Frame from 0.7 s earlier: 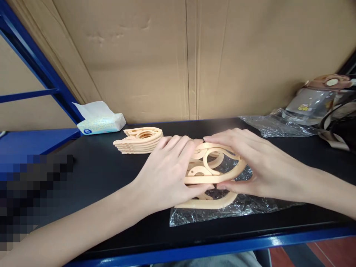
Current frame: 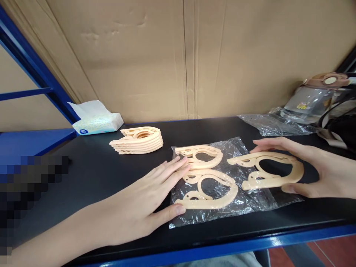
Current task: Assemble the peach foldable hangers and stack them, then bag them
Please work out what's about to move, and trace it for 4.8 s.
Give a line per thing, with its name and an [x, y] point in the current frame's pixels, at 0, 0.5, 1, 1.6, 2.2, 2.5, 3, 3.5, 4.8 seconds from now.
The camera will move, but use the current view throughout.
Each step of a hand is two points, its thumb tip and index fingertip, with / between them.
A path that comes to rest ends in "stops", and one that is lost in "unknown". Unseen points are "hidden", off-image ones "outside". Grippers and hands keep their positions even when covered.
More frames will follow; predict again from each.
peach foldable hanger: [268, 170] [243, 182] [218, 192] [212, 193] [210, 189] stops
left hand: [180, 209]/[192, 166] [176, 202]/[188, 165] [173, 203]/[189, 164] [174, 198]/[182, 167] [177, 206]/[171, 202] [179, 200]/[173, 204] [175, 205]/[167, 208] [171, 172]/[173, 153] [144, 135]/[150, 118]
right hand: [277, 182]/[257, 144] [263, 193]/[239, 153] [250, 195]/[230, 163] [243, 194]/[227, 163] [240, 191]/[227, 166] [241, 189]/[227, 165] [240, 190]/[227, 165] [241, 170]/[231, 138] [247, 146]/[239, 133]

